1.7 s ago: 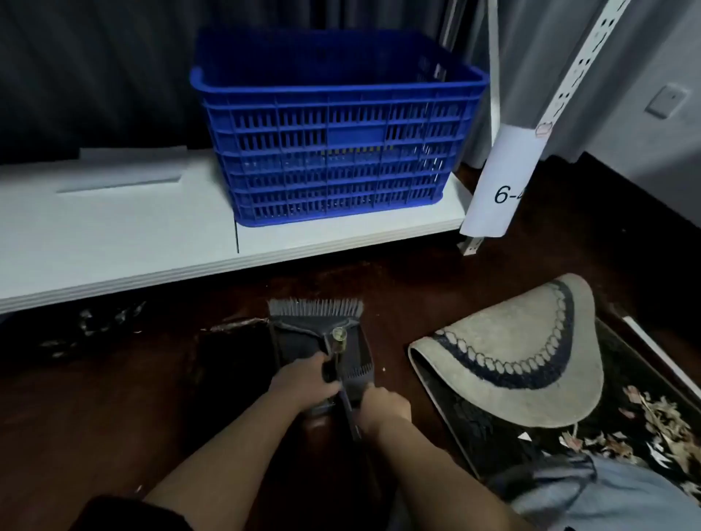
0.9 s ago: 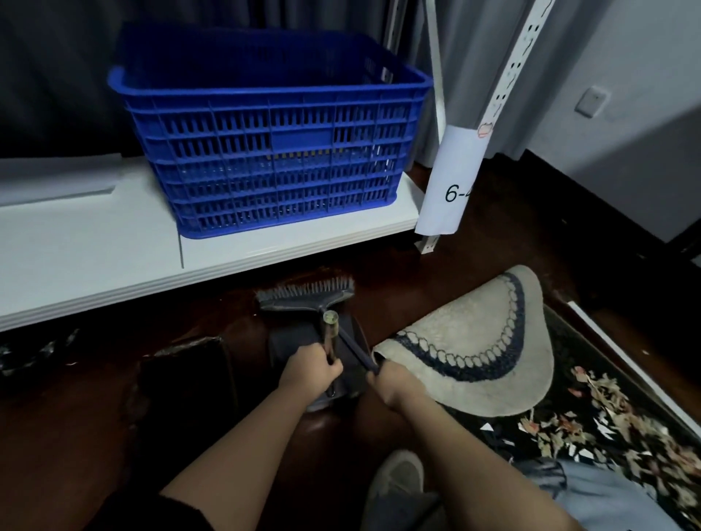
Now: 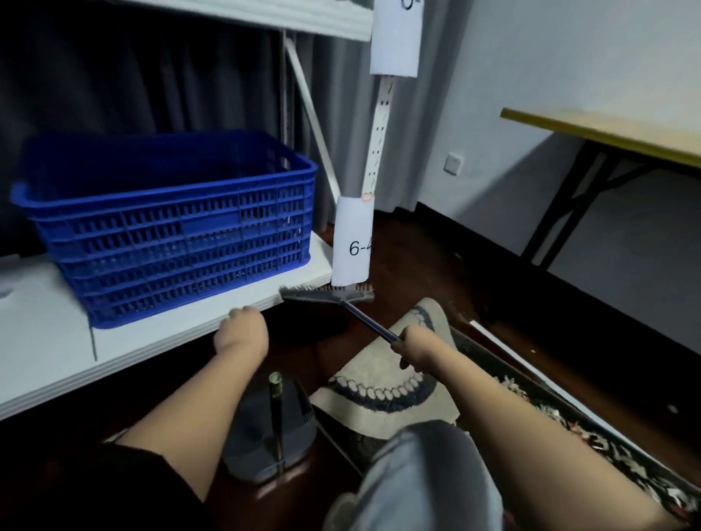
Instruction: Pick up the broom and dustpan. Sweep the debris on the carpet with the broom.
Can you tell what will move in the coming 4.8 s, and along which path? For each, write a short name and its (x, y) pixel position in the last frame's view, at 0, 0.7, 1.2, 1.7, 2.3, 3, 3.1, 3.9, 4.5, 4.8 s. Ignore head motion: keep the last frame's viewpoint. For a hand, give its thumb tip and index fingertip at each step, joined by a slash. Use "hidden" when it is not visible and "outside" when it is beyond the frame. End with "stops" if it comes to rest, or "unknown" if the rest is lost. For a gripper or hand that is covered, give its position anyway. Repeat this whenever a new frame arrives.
gray broom: (359, 313) (534, 289) outside outside outside outside outside outside outside outside
colored paper scraps: (580, 436) (580, 436) (580, 436) (580, 436) (580, 436) (580, 436) (580, 436) outside outside outside
left hand: (242, 328)/(243, 317) (539, 329)/(561, 309) outside outside outside outside/(664, 522) outside/(655, 523) outside outside outside
right hand: (394, 343)/(401, 352) (563, 332)/(557, 337) outside outside outside outside outside outside outside outside

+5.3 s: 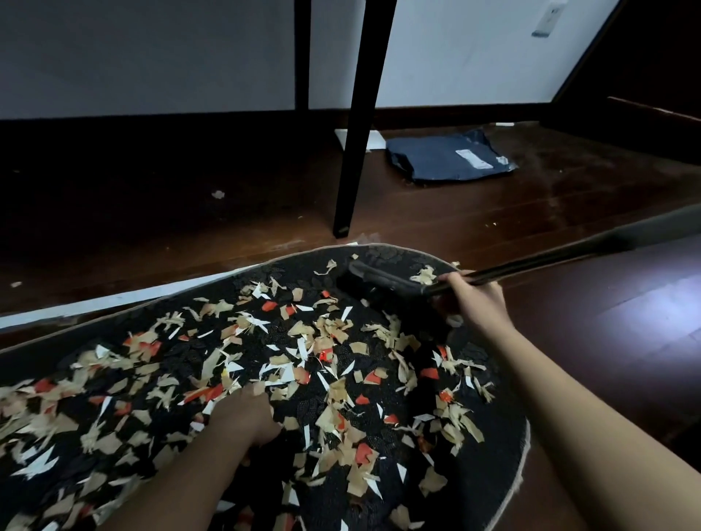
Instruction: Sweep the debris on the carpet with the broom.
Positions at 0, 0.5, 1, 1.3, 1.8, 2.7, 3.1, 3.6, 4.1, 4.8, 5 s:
gray broom: (487, 275) (482, 278) (478, 272) (494, 270) (484, 276) (463, 270) (472, 275) (468, 276) (451, 275) (457, 292) (487, 285)
left hand: (284, 419)/(269, 388) (281, 420)/(270, 388) (279, 418)/(269, 384) (277, 418)/(270, 384) (277, 419)/(268, 388) (275, 414)/(265, 371) (279, 415)/(269, 373) (281, 417)/(272, 375) (277, 417)/(269, 376) (289, 418)/(279, 379) (294, 414)/(284, 372)
right hand: (441, 275)/(436, 289) (440, 282)/(438, 300) (438, 277)/(435, 295) (455, 268)/(450, 286) (435, 279)/(433, 294) (418, 269)/(409, 283) (430, 275)/(419, 278) (422, 281)/(414, 289) (398, 277)/(392, 294) (398, 295)/(391, 305) (441, 278)/(429, 285)

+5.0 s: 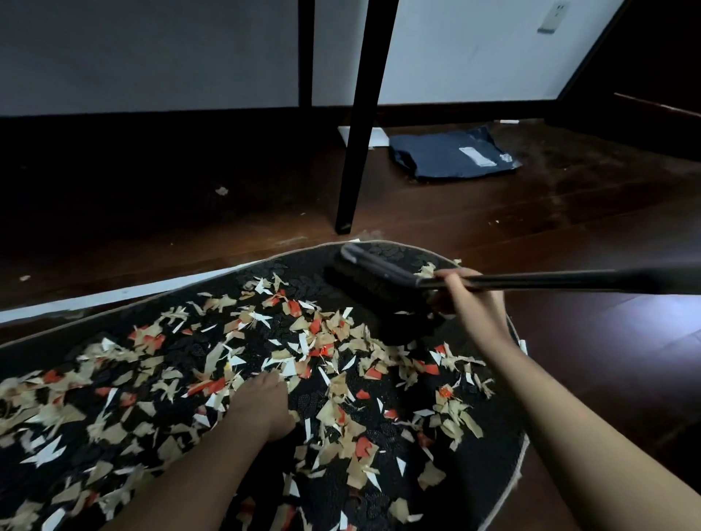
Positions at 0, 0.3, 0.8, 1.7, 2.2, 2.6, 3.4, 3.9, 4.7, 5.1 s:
gray broom: (487, 281) (546, 274) (533, 297) (549, 299) (529, 297) (511, 320) (524, 311) (508, 321) (538, 335) (601, 369)
left hand: (295, 407)/(286, 366) (309, 400)/(299, 354) (316, 402)/(309, 353) (315, 402)/(309, 355) (316, 404)/(307, 357) (308, 404)/(300, 359) (312, 405)/(302, 361) (307, 405)/(298, 359) (310, 410)/(303, 363) (312, 435)/(303, 380)
right hand: (442, 274)/(430, 281) (510, 265)/(492, 275) (483, 290)/(472, 299) (501, 284)/(487, 287) (482, 292)/(469, 295) (470, 305)/(459, 303) (476, 305)/(462, 303) (465, 307)/(454, 304) (484, 321)/(471, 322) (553, 350)/(527, 353)

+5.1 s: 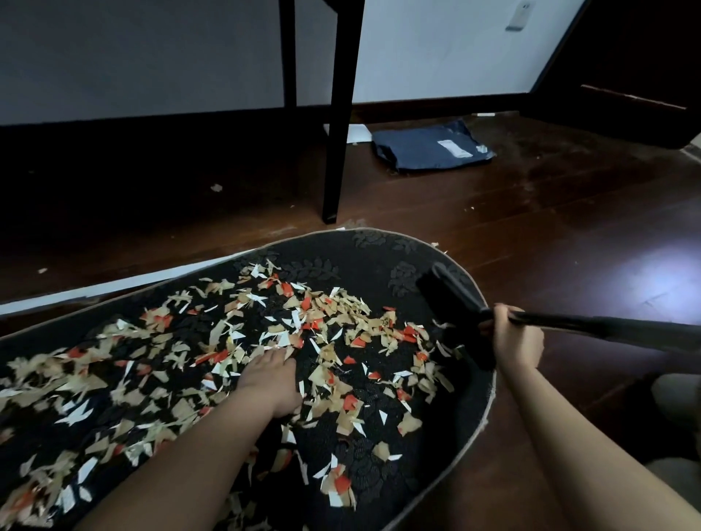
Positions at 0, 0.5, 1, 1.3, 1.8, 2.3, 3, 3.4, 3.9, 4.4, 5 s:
gray broom: (537, 320) (521, 307) (503, 317) (538, 324) (533, 308) (506, 317) (518, 321) (536, 333) (560, 327) (540, 329) (535, 339)
colored paper scraps: (279, 345) (279, 347) (280, 350) (279, 350) (279, 351) (279, 352) (280, 352) (280, 353) (278, 360) stops
left hand: (303, 387)/(294, 345) (302, 388)/(295, 347) (302, 395)/(296, 353) (302, 394)/(294, 353) (303, 396)/(293, 355) (302, 399)/(294, 360) (305, 400)/(296, 362) (302, 400)/(292, 362) (306, 420)/(302, 380) stops
right hand: (499, 308)/(481, 313) (480, 297)/(463, 305) (450, 310)/(435, 318) (500, 315)/(477, 326) (483, 299)/(465, 306) (458, 316)/(439, 322) (471, 321)/(452, 327) (495, 327)/(472, 343) (524, 315)/(498, 324) (493, 319)/(473, 329) (489, 328)/(470, 339)

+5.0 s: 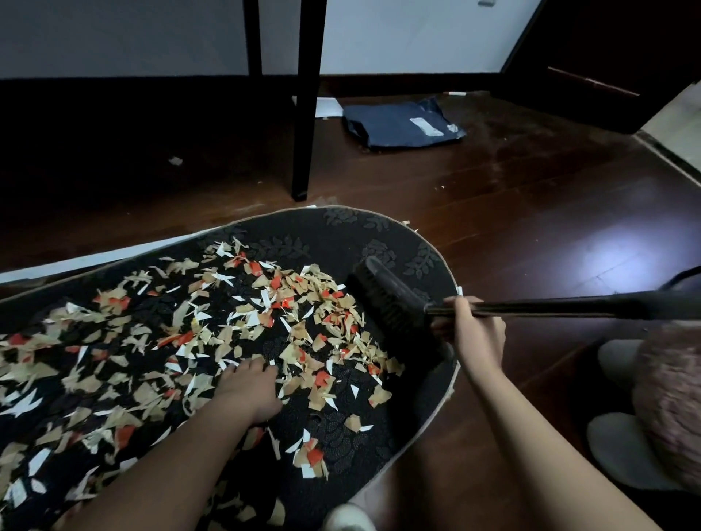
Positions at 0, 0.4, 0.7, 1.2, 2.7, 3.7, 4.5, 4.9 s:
gray broom: (499, 309) (493, 329) (478, 323) (523, 317) (315, 210) (329, 226) (330, 214) (327, 235)
colored paper scraps: (246, 337) (249, 340) (247, 343) (231, 397) (216, 341) (208, 349) stops
left hand: (282, 396)/(276, 356) (282, 397)/(276, 357) (281, 398)/(273, 355) (244, 406)/(232, 347) (173, 353)/(164, 315) (182, 373)/(169, 347) (175, 378)/(160, 343) (176, 379)/(161, 344)
right hand: (457, 300)/(438, 311) (451, 324)/(438, 337) (423, 321)/(410, 337) (458, 306)/(432, 325) (266, 222)/(260, 228) (302, 231)/(289, 237) (295, 222)/(283, 225) (294, 246)/(282, 253)

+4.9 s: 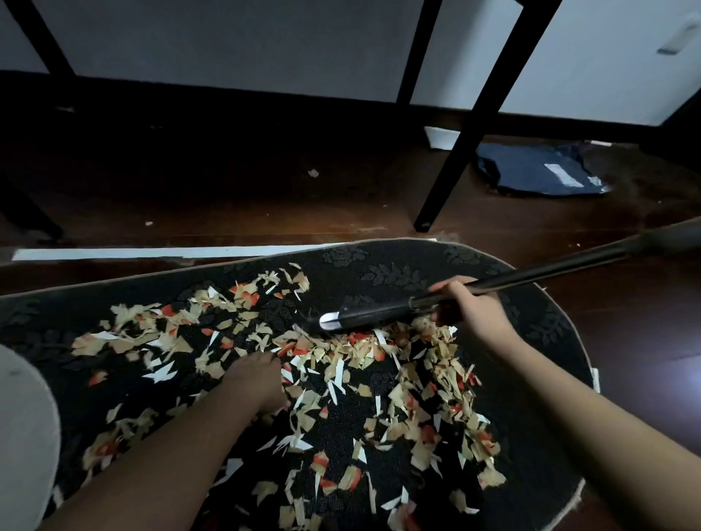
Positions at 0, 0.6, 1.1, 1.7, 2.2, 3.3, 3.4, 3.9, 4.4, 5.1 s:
gray broom: (487, 285) (477, 286) (484, 275) (408, 253) (432, 236) (423, 255) (429, 250) (415, 261) (415, 261) (357, 234)
colored paper scraps: (325, 374) (325, 375) (321, 379) (311, 374) (310, 374) (312, 375) (310, 375) (313, 377) (313, 377) (297, 382)
left hand: (290, 390)/(279, 349) (288, 384)/(278, 345) (277, 383)/(266, 340) (241, 385)/(228, 347) (245, 384)/(232, 346) (241, 387)/(231, 347) (242, 386)/(229, 346) (239, 389)/(229, 351) (240, 391)/(229, 350) (205, 395)/(191, 360)
right hand: (445, 288)/(430, 293) (429, 289)/(417, 293) (444, 273)/(429, 277) (355, 254)/(344, 262) (389, 239)/(379, 242) (384, 266)/(374, 273) (396, 254)/(381, 263) (370, 271)/(362, 277) (372, 265)/(364, 272) (311, 238)/(303, 243)

